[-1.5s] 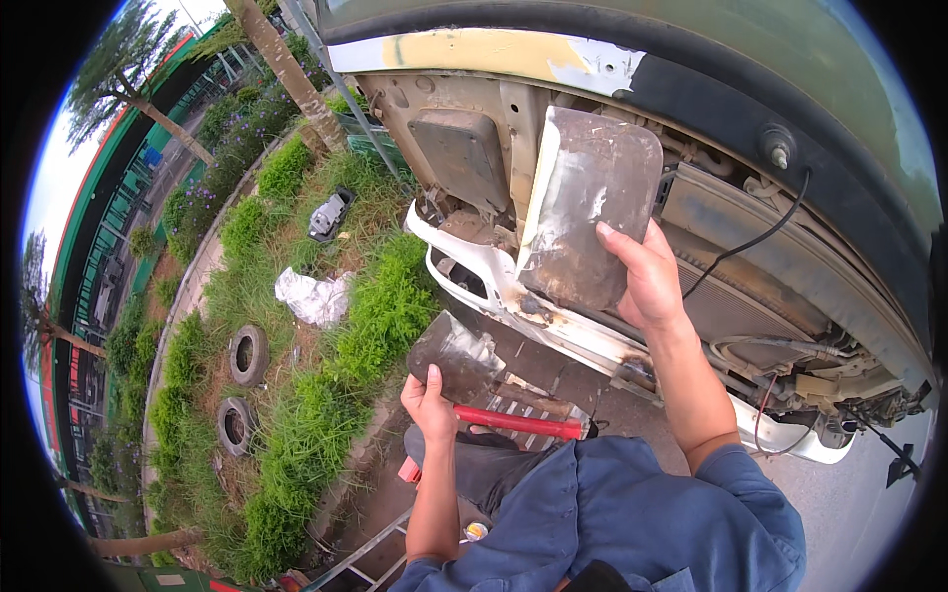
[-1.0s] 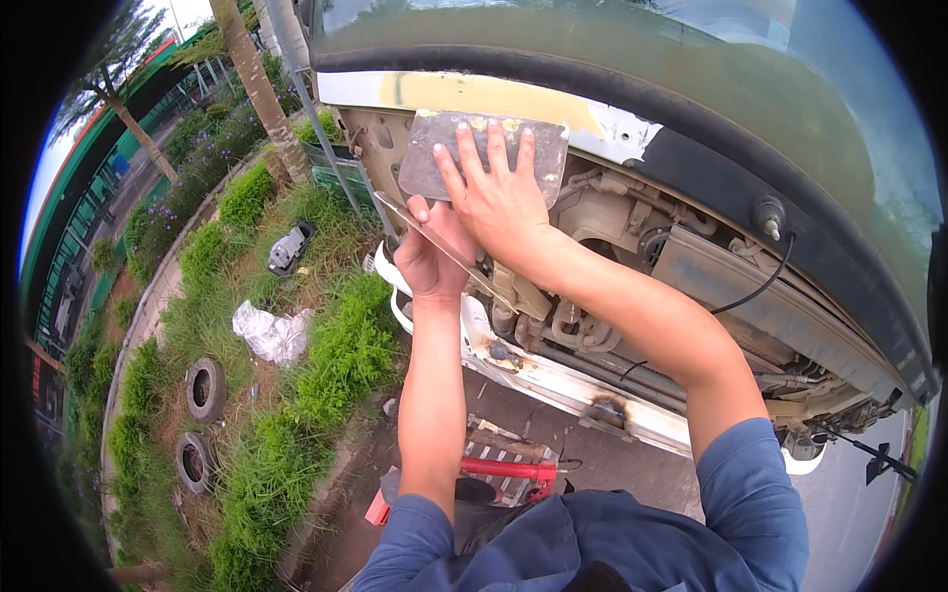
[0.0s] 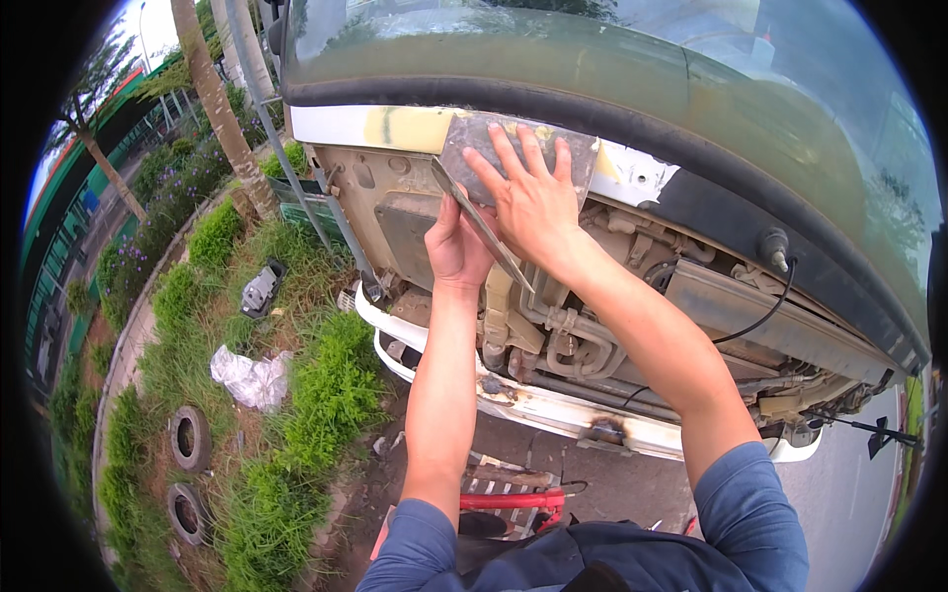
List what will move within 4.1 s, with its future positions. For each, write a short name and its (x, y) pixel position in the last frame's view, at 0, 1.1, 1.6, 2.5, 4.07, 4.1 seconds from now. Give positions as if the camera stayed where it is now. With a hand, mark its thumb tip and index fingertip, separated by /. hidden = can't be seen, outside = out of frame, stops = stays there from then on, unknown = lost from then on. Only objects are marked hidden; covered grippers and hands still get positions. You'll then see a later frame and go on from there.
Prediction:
large metal putty spreader: (518, 166) (500, 203) (538, 194) (539, 199) (558, 228) (558, 226)
small metal putty spreader: (481, 225) (468, 248) (498, 252) (497, 253) (524, 288) (524, 284)
left hand: (443, 196)/(459, 199) (444, 229)/(459, 231) (465, 223)/(484, 231) (473, 225)/(489, 233) (495, 249)/(510, 257) (494, 245)/(510, 255)
right hand: (483, 200)/(474, 149) (484, 235)/(463, 194) (519, 227)/(495, 181) (520, 230)/(499, 189) (545, 257)/(525, 214) unknown

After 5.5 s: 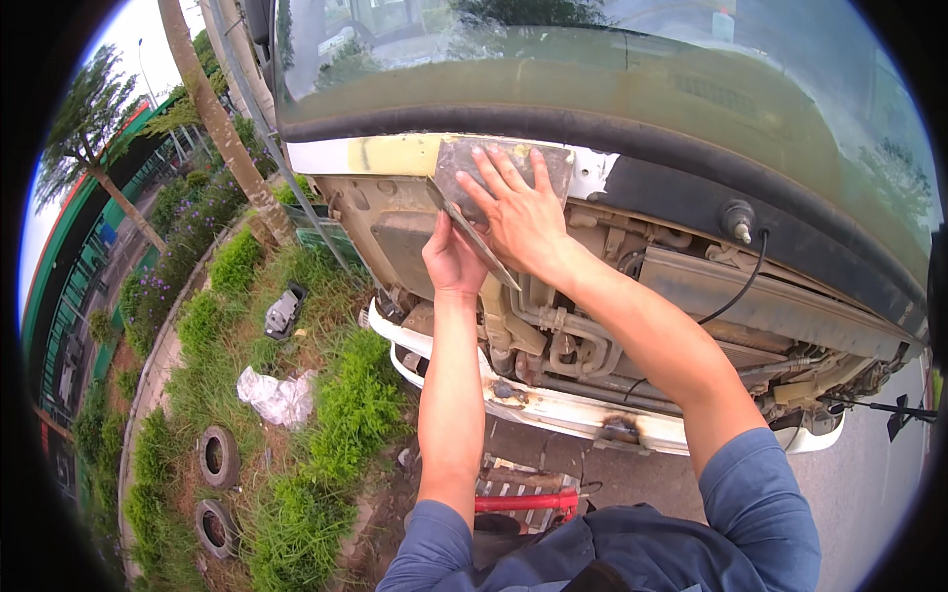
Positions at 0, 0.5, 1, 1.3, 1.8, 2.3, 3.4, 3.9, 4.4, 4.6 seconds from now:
large metal putty spreader: (502, 184) (499, 208) (492, 240) (459, 205) (446, 175) (454, 173) (422, 192) (406, 171) (405, 189) (405, 196)
small metal putty spreader: (472, 234) (470, 258) (464, 288) (429, 257) (417, 215) (427, 212) (396, 232) (383, 205) (383, 213) (384, 228)
left hand: (435, 212)/(452, 218) (435, 235)/(452, 239) (433, 264)/(447, 259) (398, 233)/(415, 238) (387, 199)/(402, 198) (397, 197)/(413, 191) (370, 220)/(383, 223) (356, 193)/(369, 188) (358, 201)/(371, 196) (360, 217)/(372, 213)
right hand: (480, 224)/(465, 171) (475, 246)/(465, 201) (475, 274)/(458, 228) (446, 235)/(427, 195) (430, 203)/(413, 165) (443, 204)/(419, 167) (412, 225)/(389, 188) (396, 193)/(375, 165) unknown

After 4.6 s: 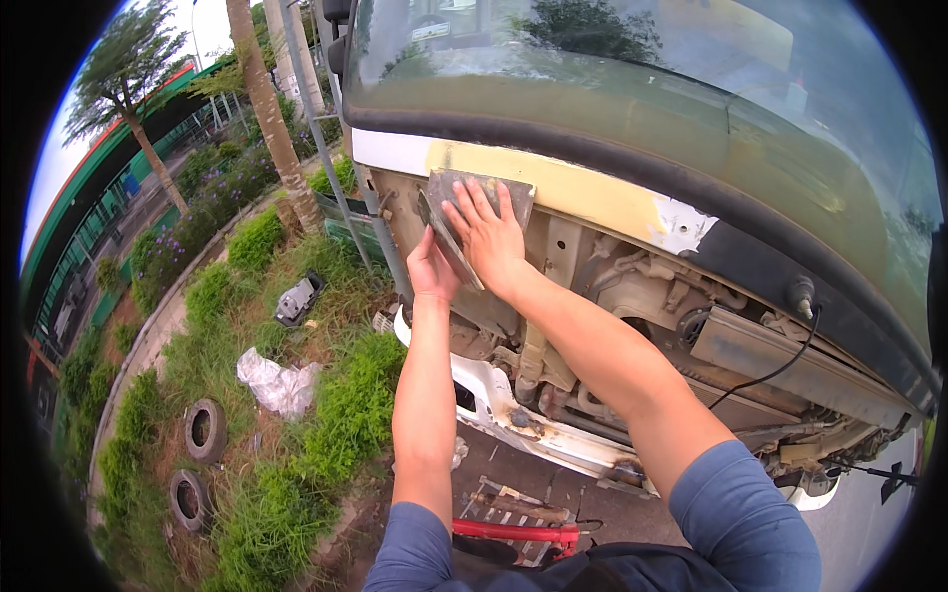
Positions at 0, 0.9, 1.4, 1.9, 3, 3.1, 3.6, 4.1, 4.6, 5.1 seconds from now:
large metal putty spreader: (478, 212) (471, 186) (475, 188) (478, 184) (495, 282) (501, 290) (494, 429) (605, 391) (573, 417) (572, 425)
small metal putty spreader: (449, 241) (438, 221) (426, 248) (432, 232) (438, 389) (445, 400) (467, 442) (461, 430) (492, 452) (523, 485)
left hand: (425, 225)/(440, 223) (410, 198)/(426, 194) (401, 223)/(416, 232) (410, 215)/(425, 220) (418, 409)/(400, 395) (428, 418)/(410, 406) (451, 440)/(427, 424) (457, 458)/(422, 450) (502, 476)/(472, 473) (533, 505)/(526, 507)
right hand: (468, 234)/(449, 200) (447, 205)/(433, 166) (455, 217)/(436, 169) (460, 214)/(442, 169) (518, 293)/(505, 281) (527, 307)/(511, 295) (547, 419)/(506, 421) (620, 410)/(602, 396) (606, 424)/(581, 418) (608, 429)/(588, 436)

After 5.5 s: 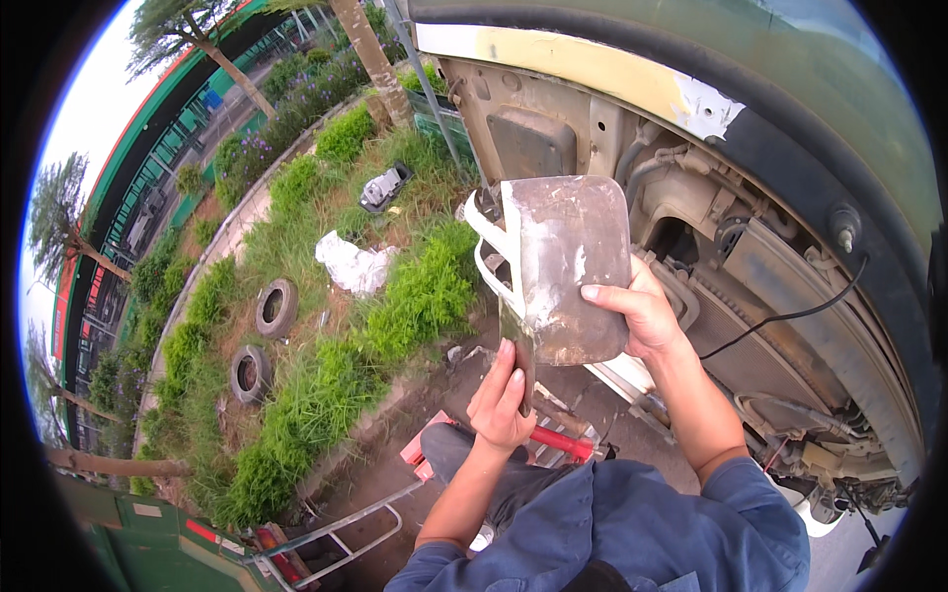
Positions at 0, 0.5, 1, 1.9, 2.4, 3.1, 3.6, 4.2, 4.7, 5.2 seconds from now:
large metal putty spreader: (569, 269) (552, 265) (541, 265) (524, 78) (524, 66) (525, 64) (517, 72) (522, 110) (543, 90) (563, 78)
small metal putty spreader: (517, 352) (461, 334) (484, 363) (470, 107) (472, 92) (475, 86) (469, 98) (475, 123) (479, 127) (495, 110)
left hand: (517, 375)/(511, 362) (460, 361)/(442, 347) (482, 377)/(475, 362) (450, 96)/(458, 93) (450, 80)/(459, 77) (454, 69)/(465, 68) (451, 86)/(460, 86) (460, 116)/(469, 117) (472, 107)/(481, 106) (492, 92)/(499, 91)
right hand: (592, 282)/(578, 254) (563, 283)/(558, 255) (558, 273)/(551, 248) (484, 98)/(487, 62) (493, 82)/(489, 49) (482, 84)/(489, 49) (487, 96)/(487, 61) (490, 126)/(492, 92) (515, 108)/(510, 73) (533, 97)/(531, 59)

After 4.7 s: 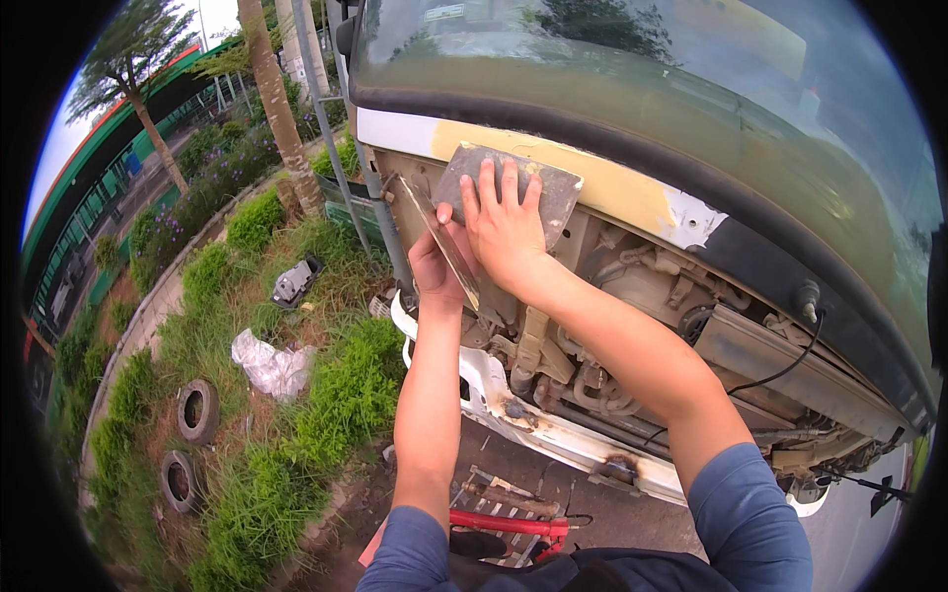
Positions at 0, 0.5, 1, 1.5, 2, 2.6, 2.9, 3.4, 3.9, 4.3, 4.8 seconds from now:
large metal putty spreader: (507, 197) (531, 184) (529, 185) (516, 207) (523, 243) (602, 209) (599, 206) (589, 207) (570, 226) (573, 256) (611, 219)
small metal putty spreader: (440, 244) (462, 226) (462, 227) (456, 245) (461, 292) (544, 261) (541, 255) (524, 251) (509, 271) (517, 300) (552, 261)
left hand: (432, 219)/(443, 219) (459, 203)/(467, 202) (452, 202)/(465, 204) (448, 227)/(459, 229) (457, 265)/(466, 267) (540, 231)/(551, 235) (523, 226)/(541, 232) (517, 226)/(529, 230) (502, 248)/(514, 253) (502, 277)/(510, 279) (540, 232)/(556, 240)
right hand: (475, 218)/(471, 177) (498, 206)/(496, 161) (502, 205)/(495, 162) (490, 234)/(481, 195) (498, 266)/(488, 229) (580, 241)/(569, 190) (579, 237)/(566, 185) (559, 236)/(553, 191) (551, 257)/(536, 217) (547, 283)/(535, 242) (598, 253)/(581, 199)

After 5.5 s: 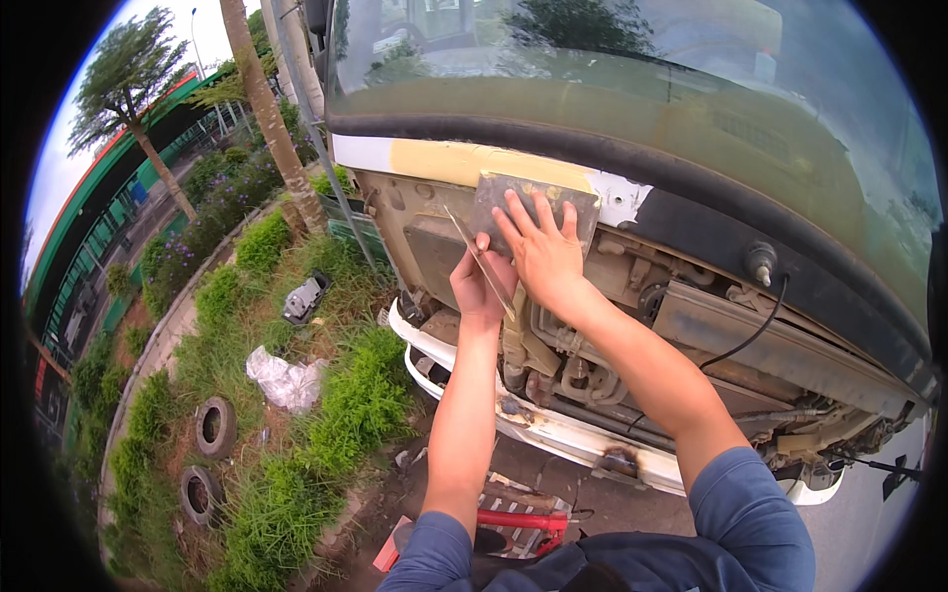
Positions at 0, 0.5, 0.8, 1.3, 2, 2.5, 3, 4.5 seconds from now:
large metal putty spreader: (535, 219) (527, 258) (539, 299) (616, 319) (548, 431) (587, 442) (610, 290) (602, 429)
small metal putty spreader: (480, 262) (475, 295) (507, 345) (514, 428) (510, 406) (515, 406) (443, 496) (506, 427)
left hand: (470, 243)/(481, 246) (470, 278)/(480, 283) (477, 317)/(493, 310) (495, 441)/(485, 423) (513, 432)/(494, 412) (502, 422)/(478, 401) (437, 506)/(428, 490) (513, 448)/(493, 430)
right hand: (512, 247)/(501, 210) (511, 281)/(499, 245) (530, 320)/(518, 281) (624, 341)/(619, 325) (597, 436)/(566, 420) (613, 447)/(603, 435) (642, 325)/(637, 293) (620, 440)/(611, 413)

